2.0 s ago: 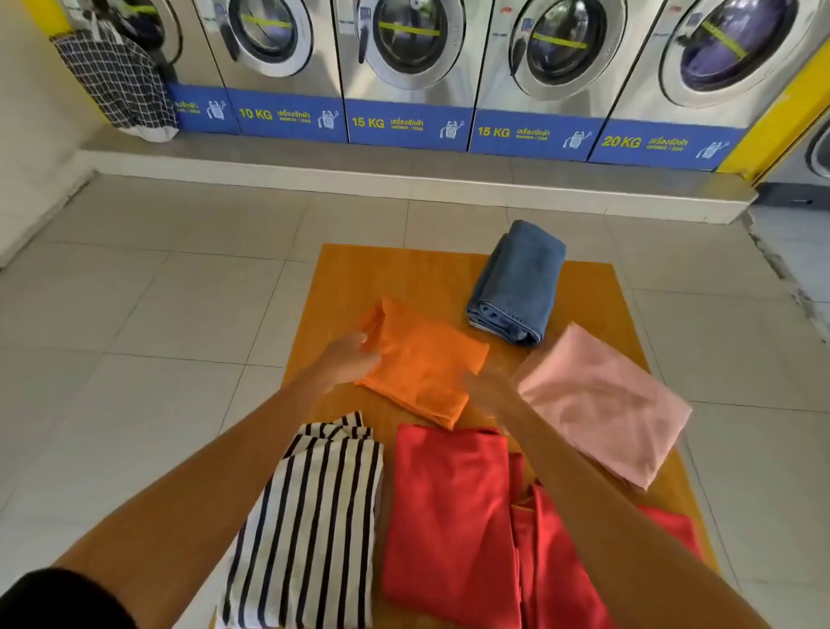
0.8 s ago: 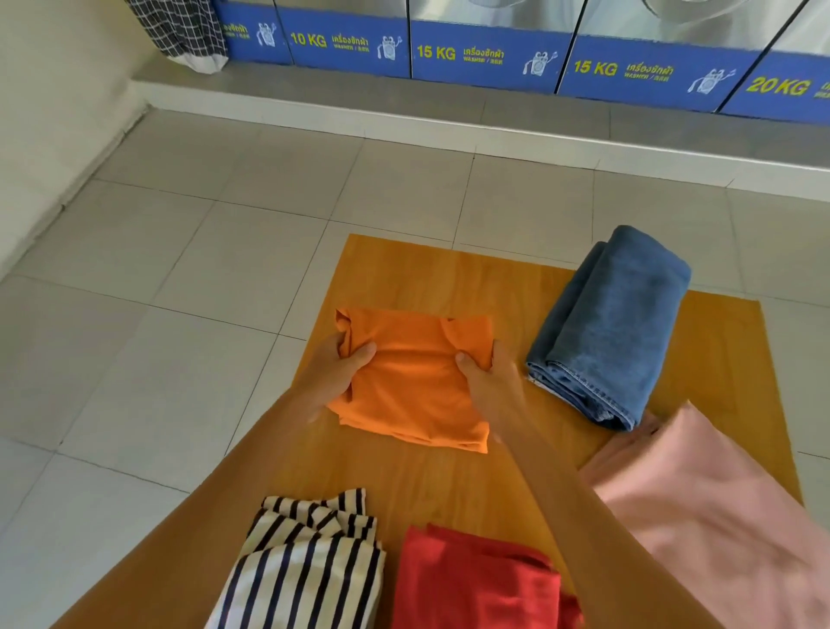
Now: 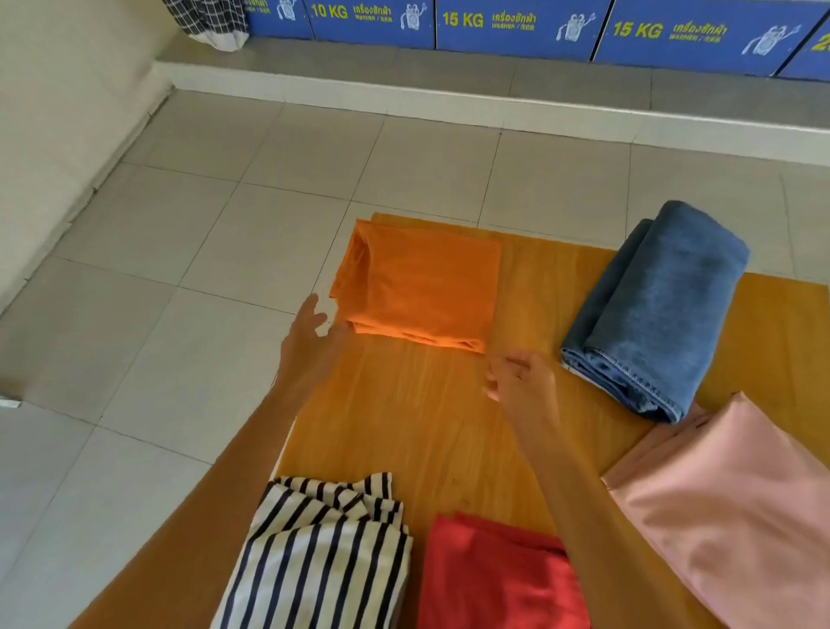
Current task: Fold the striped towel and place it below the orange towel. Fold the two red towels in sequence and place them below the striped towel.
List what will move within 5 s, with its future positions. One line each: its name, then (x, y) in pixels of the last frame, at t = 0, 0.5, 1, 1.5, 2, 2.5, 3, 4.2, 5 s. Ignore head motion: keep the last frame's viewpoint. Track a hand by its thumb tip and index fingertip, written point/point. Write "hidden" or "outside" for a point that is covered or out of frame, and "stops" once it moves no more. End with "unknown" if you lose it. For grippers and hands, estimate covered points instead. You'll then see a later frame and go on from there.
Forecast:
black and white striped towel: (322, 564) (322, 564) (325, 584) (384, 428) (387, 395) (381, 387) stops
red towel: (499, 581) (499, 581) (499, 581) (499, 581) (499, 581) (499, 581) outside (346, 530) (331, 526)
left hand: (352, 311)/(320, 292) (268, 553)/(231, 499) (263, 581)/(252, 528) (317, 458)/(304, 426) (356, 426)/(343, 420) (420, 544)/(433, 547) (483, 610)/(484, 542) (273, 519)/(256, 496) outside
right hand: (493, 361)/(499, 354) (365, 613)/(393, 612) (315, 584)/(342, 563) (338, 375)/(372, 343) (351, 344)/(372, 323) outside outside (402, 528)/(421, 536) outside

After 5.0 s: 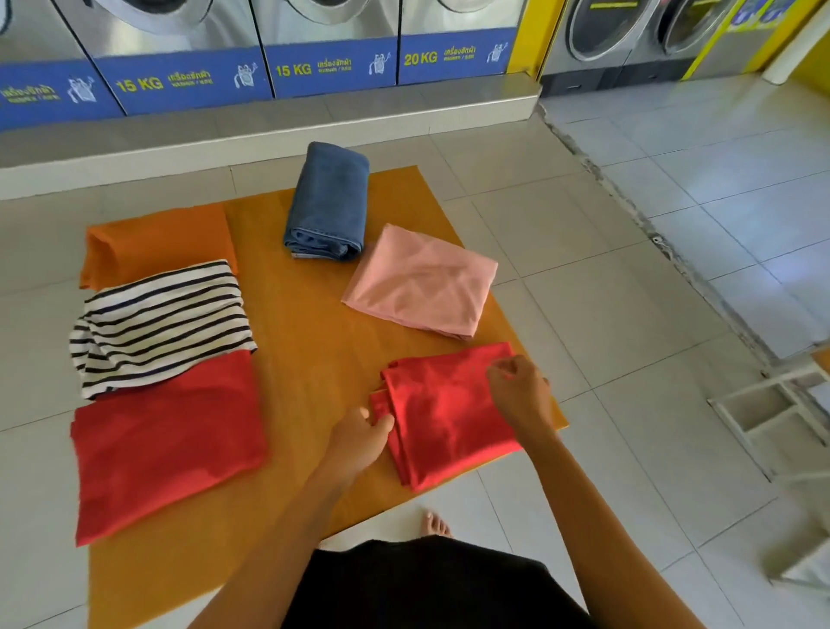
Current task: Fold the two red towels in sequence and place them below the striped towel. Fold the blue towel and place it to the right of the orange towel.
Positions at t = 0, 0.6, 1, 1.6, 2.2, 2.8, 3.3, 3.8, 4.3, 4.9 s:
red towel: (451, 412) (423, 434) (270, 571) (226, 529) (230, 529) (231, 557) stops
blue denim towel: (328, 201) (328, 201) (328, 201) (328, 201) (328, 201) (328, 201) (330, 199) (310, 197) (297, 191) (292, 189)
left hand: (390, 414)/(379, 424) (390, 411)/(373, 425) (153, 590)/(177, 595) (116, 537)/(110, 559) (104, 531)/(52, 520) (238, 314)/(223, 293) (306, 218)/(286, 231) (277, 208)/(232, 200) (247, 193)/(232, 194) (380, 253)/(362, 265)
right hand: (493, 370)/(491, 370) (452, 389)/(460, 397) (285, 505)/(291, 492) (240, 490)/(267, 473) (249, 459)/(277, 454) (292, 300)/(290, 302) (341, 209)/(366, 214) (329, 204)/(359, 198) (324, 187)/(352, 178) (443, 239)/(467, 240)

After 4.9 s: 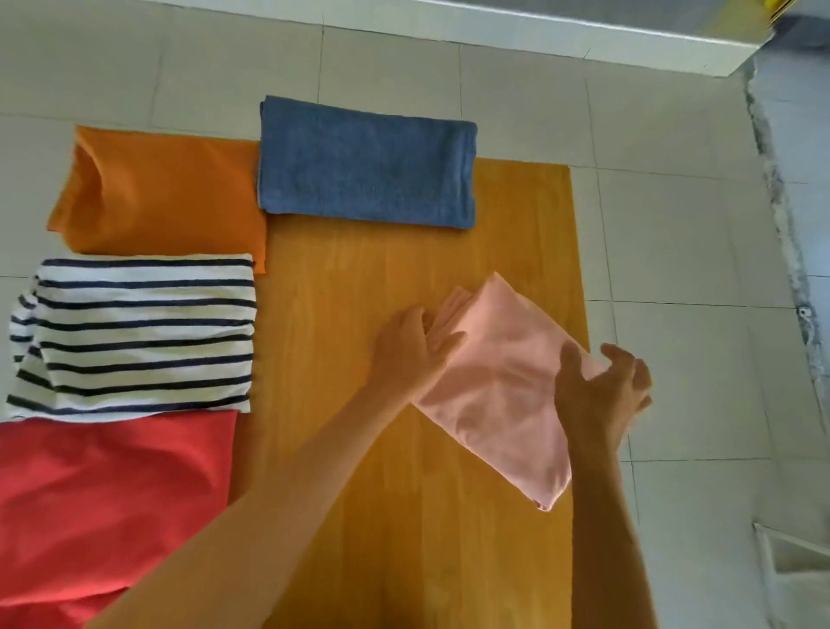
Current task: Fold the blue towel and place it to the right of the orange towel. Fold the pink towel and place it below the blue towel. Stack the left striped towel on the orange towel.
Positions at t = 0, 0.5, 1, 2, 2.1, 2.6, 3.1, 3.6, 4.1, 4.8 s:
black and white striped towel: (136, 337) (136, 337) (136, 337) (136, 337) (136, 337) (131, 340) (100, 340) outside (88, 177) outside
pink towel: (508, 386) (425, 348) (380, 299) stops
left hand: (464, 333)/(433, 329) (340, 327)/(336, 333) (290, 290)/(275, 287) (36, 333)/(2, 313) (24, 329)/outside (68, 317)/(35, 333) (44, 305)/(68, 310) outside (66, 153)/(82, 174) outside
right hand: (569, 346)/(601, 351) (478, 325)/(502, 326) (428, 269)/(454, 268) (234, 312)/(226, 313) (219, 327)/(216, 327) (159, 299)/(211, 289) (184, 300)/(224, 277) (154, 114)/(195, 120) (214, 156)/(247, 161) (206, 210)/(222, 204)

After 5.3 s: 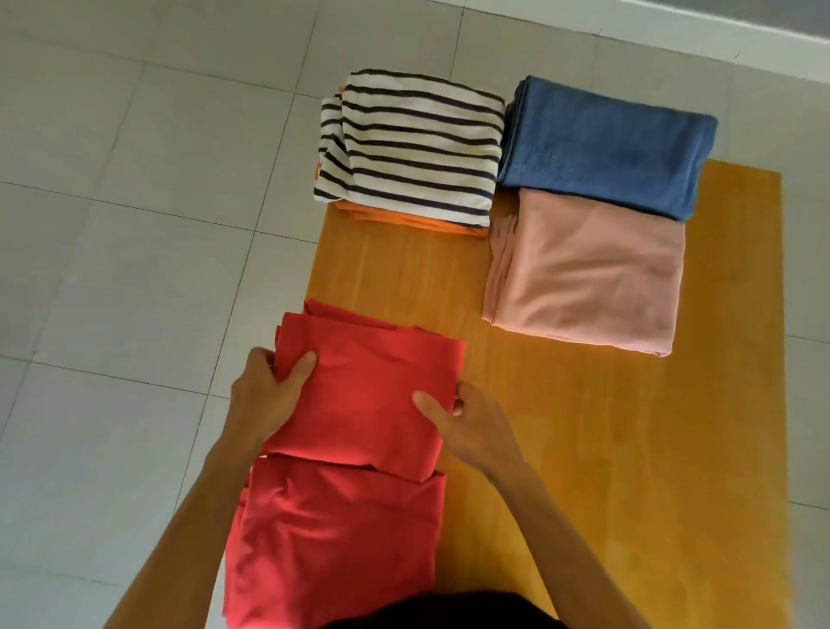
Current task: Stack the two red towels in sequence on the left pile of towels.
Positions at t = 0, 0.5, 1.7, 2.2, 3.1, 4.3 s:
red towel: (367, 389) (394, 350) (417, 143) (415, 137) (414, 167) (414, 167)
red towel: (337, 542) (337, 542) (337, 542) (337, 542) (337, 542) (357, 496)
left hand: (313, 351)/(284, 362) (336, 313)/(325, 324) (358, 84)/(358, 125) (345, 86)/(329, 110) (279, 430)/(247, 408) (277, 512)/(284, 506)
right hand: (417, 390)/(428, 396) (459, 323)/(471, 320) (489, 103)/(480, 123) (503, 112)/(512, 111) (468, 409)/(484, 376) (431, 506)/(429, 495)

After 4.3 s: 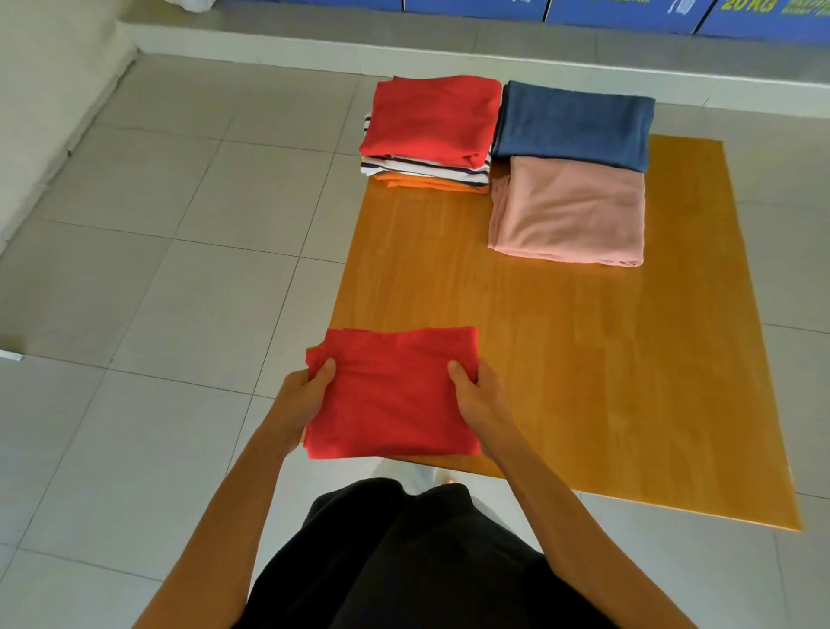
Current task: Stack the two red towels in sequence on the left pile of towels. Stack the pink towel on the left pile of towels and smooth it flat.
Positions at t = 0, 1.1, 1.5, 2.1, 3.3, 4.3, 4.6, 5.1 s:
red towel: (393, 393) (429, 72) (429, 77) (433, 55) stops
pink towel: (569, 211) (569, 211) (569, 211) (569, 211) (544, 253) (437, 94) (434, 84) (433, 90)
left hand: (336, 358)/(338, 373) (376, 55)/(381, 79) (380, 70)/(383, 93) (392, 68)/(393, 64) (492, 206)/(490, 228) (382, 57)/(383, 90) (381, 35)/(378, 68) (375, 54)/(379, 79)
right hand: (453, 358)/(452, 361) (486, 60)/(486, 75) (491, 82)/(498, 96) (536, 130)/(538, 129) (597, 220)/(593, 233) (481, 58)/(483, 82) (482, 47)/(481, 70) (501, 69)/(507, 103)

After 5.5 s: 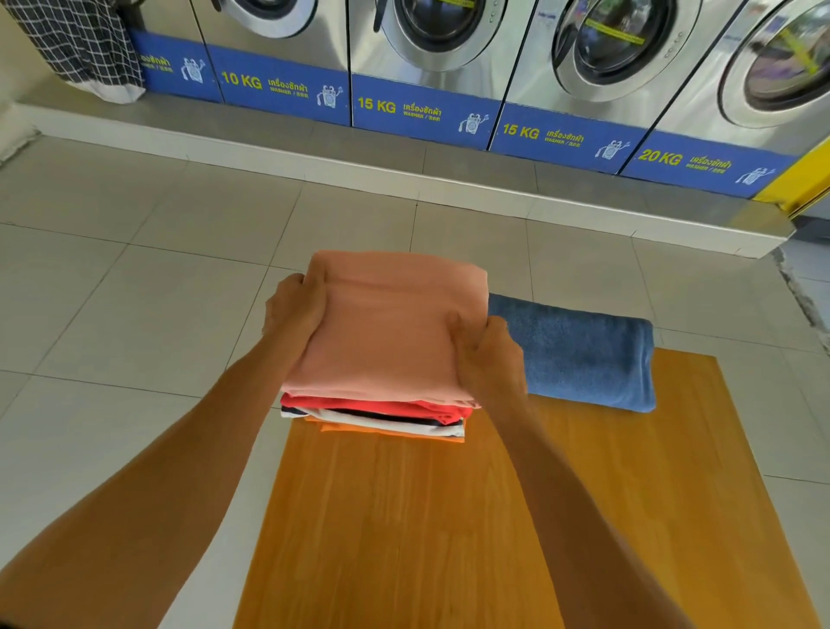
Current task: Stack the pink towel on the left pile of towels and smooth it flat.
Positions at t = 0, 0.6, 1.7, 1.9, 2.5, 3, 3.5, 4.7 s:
left hand: (314, 257)/(320, 295) (419, 313)/(411, 272) (426, 315)/(404, 267) (419, 314)/(400, 267) (371, 278)/(352, 240) (302, 236)/(310, 246) (310, 218)/(303, 253) (473, 266)/(451, 292)
right hand: (458, 309)/(475, 332) (440, 299)/(442, 268) (461, 266)/(471, 264) (484, 264)/(491, 271) (473, 358)/(492, 360) (357, 300)/(392, 262) (368, 291)/(395, 264) (456, 360)/(469, 382)

